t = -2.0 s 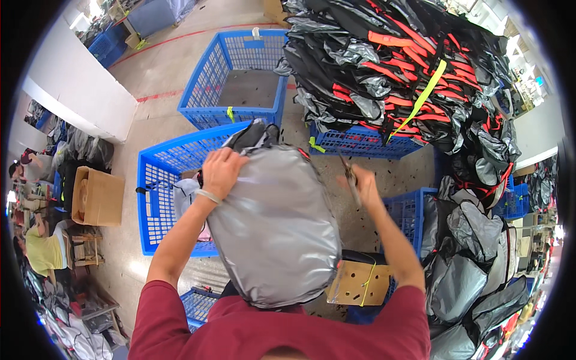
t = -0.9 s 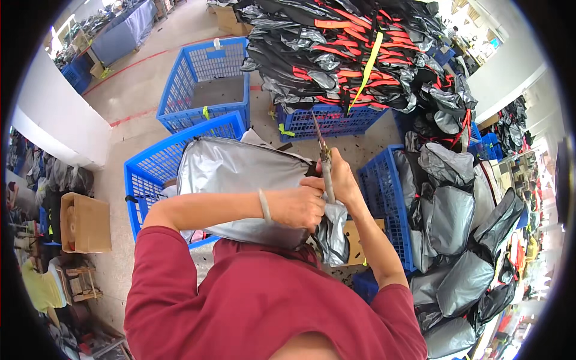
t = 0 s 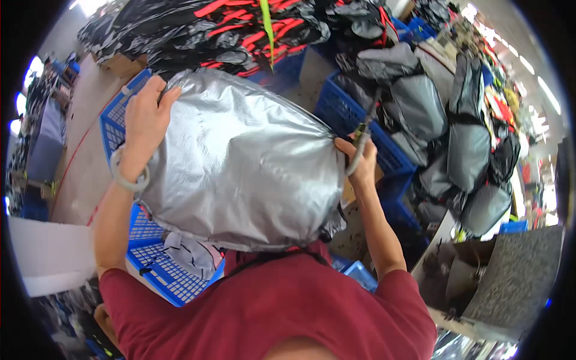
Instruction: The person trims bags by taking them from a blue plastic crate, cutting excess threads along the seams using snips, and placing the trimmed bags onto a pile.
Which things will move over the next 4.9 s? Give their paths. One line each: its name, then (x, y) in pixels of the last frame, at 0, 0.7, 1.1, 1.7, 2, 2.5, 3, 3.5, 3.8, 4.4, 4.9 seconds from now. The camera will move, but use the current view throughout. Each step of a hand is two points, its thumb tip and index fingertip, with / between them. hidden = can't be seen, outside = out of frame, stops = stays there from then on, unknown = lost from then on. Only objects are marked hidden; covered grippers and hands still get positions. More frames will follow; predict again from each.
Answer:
silver and black inside-out bag: (245, 162) (247, 169) (243, 172) (248, 175) (247, 172) (250, 177) (295, 163) (320, 168) (315, 169) (324, 105) (509, 81)
large metal scissors: (363, 135) (338, 172) (336, 128) (240, 97) (245, 97) (330, 180) (398, 160) (401, 113) (400, 131) (421, 160) (560, 191)
left hand: (175, 89)/(160, 97) (185, 102)/(177, 110) (180, 108)/(180, 110) (185, 121)/(183, 124) (188, 119)/(184, 123) (223, 102)/(218, 108) (332, 84)/(320, 85) (378, 93)/(360, 93) (367, 92)/(356, 92) (430, 34)/(416, 31) (526, 79)/(532, 78)
right hand: (341, 140)/(351, 139) (343, 180)/(351, 173) (333, 134)/(338, 120) (255, 99)/(249, 85) (256, 100)/(258, 92) (323, 176)/(336, 173) (389, 167)/(401, 159) (403, 123)/(414, 114) (397, 136)/(407, 137) (414, 155)/(419, 154) (553, 179)/(559, 186)

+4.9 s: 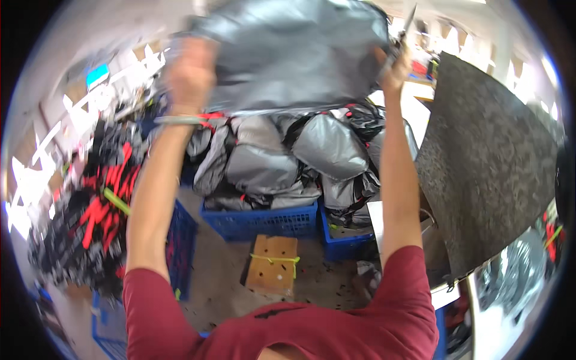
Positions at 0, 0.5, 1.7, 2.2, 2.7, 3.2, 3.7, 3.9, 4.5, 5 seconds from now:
silver and black inside-out bag: (288, 56) (320, 82) stops
silver and black inside-out bag: outside outside outside outside (172, 352) (172, 338) (173, 332) stops
large metal scissors: (399, 45) (296, 241) (232, 314) (188, 343) (244, 325) (252, 300) (261, 327) (260, 329) (255, 322) (249, 312)
left hand: (213, 70)/(216, 58) (247, 353)/(245, 356) outside outside (135, 316)/(131, 319) (137, 308)/(136, 316) (140, 305)/(140, 315) stops
right hand: (378, 55)/(392, 45) (288, 242)/(293, 240) (236, 321)/(234, 317) (186, 357)/(191, 350) (232, 332)/(237, 331) (242, 304)/(249, 300) (256, 334)/(269, 324) (256, 335)/(270, 329) (256, 326)/(264, 321) (253, 316)/(254, 308)

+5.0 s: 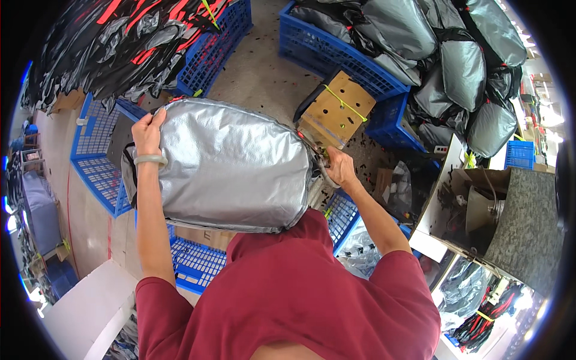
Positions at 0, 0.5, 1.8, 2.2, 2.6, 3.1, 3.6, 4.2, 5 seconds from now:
silver and black inside-out bag: (233, 166) (233, 165) (214, 167) (214, 167) (217, 165) (215, 162) (212, 167) (169, 192) (204, 245)
large metal scissors: (320, 156) (320, 156) (211, 93) (213, 91) (215, 80) (200, 75) (190, 84) (233, 133) (255, 138)
left hand: (164, 110)/(162, 122) (165, 107)/(165, 116) (159, 120)/(156, 141) (164, 116)/(163, 136) (164, 115)/(168, 127) (165, 121)/(164, 116) (165, 127)/(164, 124) (96, 157)/(98, 165) (304, 263)/(292, 253)
right hand: (323, 163)/(330, 154) (320, 160)/(329, 155) (227, 94)/(218, 81) (224, 90)/(221, 81) (218, 87)/(222, 75) (209, 72)/(195, 66) (199, 74)/(185, 76) (224, 149)/(229, 150) (240, 172)/(253, 142)

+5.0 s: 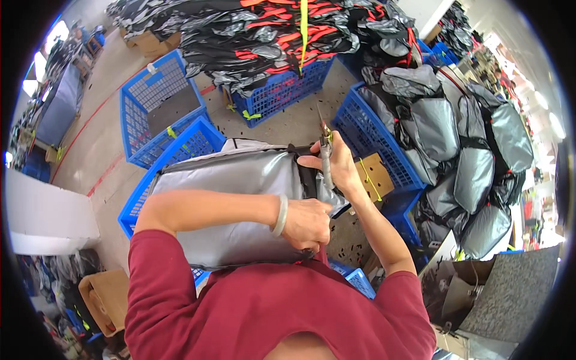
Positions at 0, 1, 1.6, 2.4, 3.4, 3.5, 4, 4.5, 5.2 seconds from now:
silver and black inside-out bag: (239, 200) hidden (275, 181) (265, 179) (261, 182) (259, 184) (291, 135) (502, 59) (462, 106)
large metal scissors: (325, 144) (367, 152) (355, 156) (260, 108) (317, 117) (333, 143) (385, 129) hidden (402, 276)
right hand: (303, 160)/(321, 147) (368, 158)/(375, 149) (359, 164)/(364, 156) (277, 109)/(266, 97) (308, 125)/(318, 117) (317, 148)/(332, 138) (383, 134)/(383, 135) (554, 145)/(557, 149) (401, 268)/(398, 278)

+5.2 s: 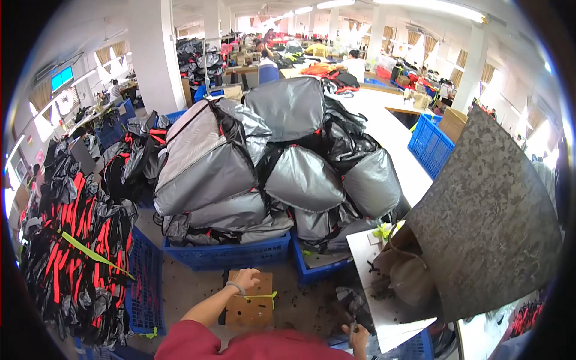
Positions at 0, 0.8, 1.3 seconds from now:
large metal scissors: (354, 326) (381, 322) hidden
left hand: (256, 279)/(256, 271) (212, 341)/(211, 339) outside
right hand: (344, 327)/(354, 329) (377, 325)/(379, 325) (381, 282)/(384, 281)

